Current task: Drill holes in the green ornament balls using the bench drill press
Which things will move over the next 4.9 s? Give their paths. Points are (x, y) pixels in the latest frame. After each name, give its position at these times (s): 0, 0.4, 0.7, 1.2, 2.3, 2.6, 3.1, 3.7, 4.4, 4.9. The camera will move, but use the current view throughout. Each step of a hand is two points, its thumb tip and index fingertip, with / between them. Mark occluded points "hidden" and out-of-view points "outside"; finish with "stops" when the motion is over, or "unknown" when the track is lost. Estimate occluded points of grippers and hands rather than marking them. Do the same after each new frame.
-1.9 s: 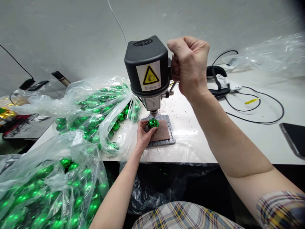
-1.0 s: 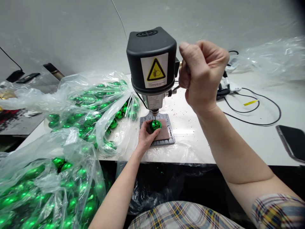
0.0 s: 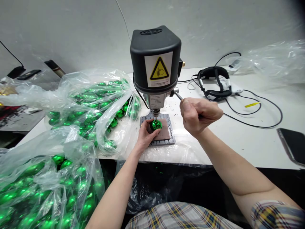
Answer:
drill press feed lever with red knob: (181, 99) (184, 88) (184, 78) (183, 79) (181, 78) (181, 78) (182, 78) (182, 80) (184, 87) (181, 99)
green ornament ball: (156, 126) (156, 125) (167, 170) hidden hidden hidden hidden hidden hidden hidden
green ornament ball: hidden hidden hidden hidden (143, 123) (144, 123) (151, 123) (155, 126) stops
left hand: (161, 129)/(154, 122) (160, 128)/(152, 123) (169, 173)/(164, 160) (125, 128)/(127, 124) (137, 118)/(139, 116) (139, 119)/(140, 117) (154, 126)/(149, 118) (159, 128)/(153, 121) stops
right hand: (182, 107)/(195, 120) (188, 61)/(196, 88) (180, 41)/(194, 59) (182, 45)/(196, 65) (182, 37)/(199, 63) (182, 37)/(199, 64) (182, 37)/(199, 63) (183, 37)/(200, 63) (186, 52)/(199, 83) (184, 102)/(196, 118)

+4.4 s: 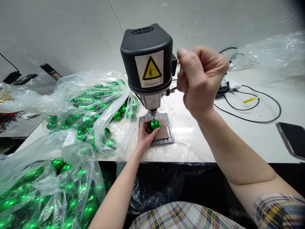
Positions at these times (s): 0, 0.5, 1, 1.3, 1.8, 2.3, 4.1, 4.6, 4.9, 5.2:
drill press feed lever with red knob: (180, 86) (177, 98) (179, 77) (177, 68) (177, 71) (178, 71) (180, 57) stops
green ornament ball: (155, 125) (155, 125) (154, 126) (153, 142) (158, 157) (159, 160) (254, 217) hidden hidden hidden
left hand: (160, 128)/(152, 121) (160, 128)/(152, 122) (159, 128)/(151, 122) (159, 144)/(152, 136) (163, 165)/(152, 155) (165, 170)/(153, 162) (228, 202)/(216, 191) (117, 117)/(118, 112) (121, 116)/(122, 111) (127, 111)/(129, 108)
right hand: (179, 50)/(194, 81) (180, 101)/(192, 117) (174, 35)/(189, 55) (168, 36)/(183, 44) (171, 33)/(184, 43) (172, 32)/(184, 44) (252, 222)/(247, 205) unknown

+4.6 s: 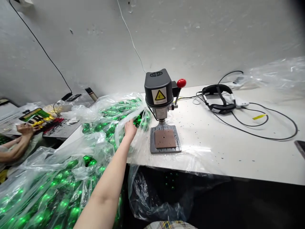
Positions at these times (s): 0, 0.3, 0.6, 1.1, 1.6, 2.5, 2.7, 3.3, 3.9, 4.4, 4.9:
drill press feed lever with red knob: (180, 86) (180, 86) (180, 86) (180, 86) (180, 86) (180, 89) (180, 90) (179, 91) (183, 103) (178, 110) (179, 111)
green ornament ball: hidden hidden (146, 123) (156, 136) (154, 135) (161, 132) (164, 134) stops
left hand: (134, 126)/(135, 121) (137, 125)/(138, 122) (143, 120)/(145, 119) (152, 133)/(153, 131) (149, 133)/(155, 133) (164, 134)/(159, 128) (167, 137)/(162, 129) (169, 138)/(162, 130) (167, 138)/(163, 129) (168, 138)/(162, 131) (167, 138)/(161, 132)

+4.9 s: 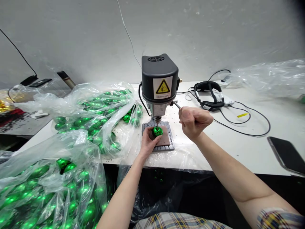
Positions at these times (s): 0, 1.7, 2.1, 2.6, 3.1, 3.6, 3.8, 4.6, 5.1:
drill press feed lever with red knob: (179, 107) (182, 92) (182, 93) (183, 94) (183, 94) (183, 102) (181, 104) (182, 105) (181, 89)
green ornament ball: hidden hidden (134, 122) (151, 130) (157, 131) (157, 132) (157, 132) (157, 132) (162, 178)
right hand: (180, 113)/(187, 127) (184, 60)/(183, 83) (186, 58)/(183, 83) (191, 56)/(182, 83) (189, 55)/(184, 84) (189, 82)/(185, 105) (188, 97)/(185, 116) (186, 98)/(184, 116) (186, 55)/(181, 80)

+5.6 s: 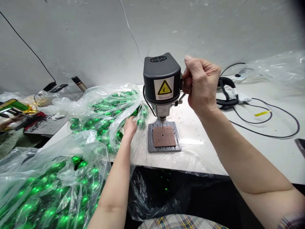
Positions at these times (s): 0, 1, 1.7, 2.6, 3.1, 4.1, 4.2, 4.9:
drill press feed lever with red knob: (185, 89) (186, 90) (187, 89) (188, 90) (187, 99) (188, 87) (187, 86) (186, 81)
green ornament ball: hidden (151, 129) (158, 132) (163, 131) (163, 132) (160, 133) (163, 155) hidden
left hand: (137, 120)/(136, 118) (150, 125)/(147, 119) (163, 136)/(158, 127) (169, 135)/(163, 126) (168, 135)/(161, 128) (166, 135)/(156, 131) (169, 158)/(162, 150) (140, 121)/(140, 118)
right hand: (189, 52)/(185, 79) (188, 52)/(185, 79) (186, 50)/(187, 78) (189, 50)/(188, 80) (191, 74)/(189, 98) (194, 43)/(186, 77) unknown

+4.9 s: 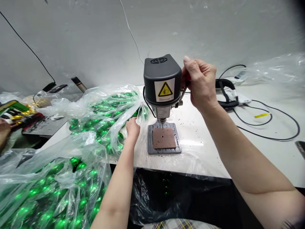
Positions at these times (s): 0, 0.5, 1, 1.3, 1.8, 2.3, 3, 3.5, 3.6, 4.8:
drill press feed lever with red knob: (187, 83) (185, 85) (186, 86) (186, 87) (186, 89) (187, 89) (187, 92) (186, 106) stops
green ornament ball: hidden (141, 112) (145, 128) (154, 128) (161, 132) (162, 133) stops
left hand: (140, 123)/(140, 119) (145, 116)/(143, 111) (140, 123)/(143, 121) (153, 128)/(150, 122) (163, 134)/(158, 126) (168, 137)/(160, 129) stops
right hand: (185, 54)/(183, 77) (184, 56)/(183, 77) (186, 54)/(184, 76) (188, 52)/(185, 76) (186, 55)/(184, 77) (188, 52)/(186, 77) (194, 51)/(190, 83) (192, 94)/(194, 117) (191, 102)/(195, 123) (192, 105)/(197, 125)

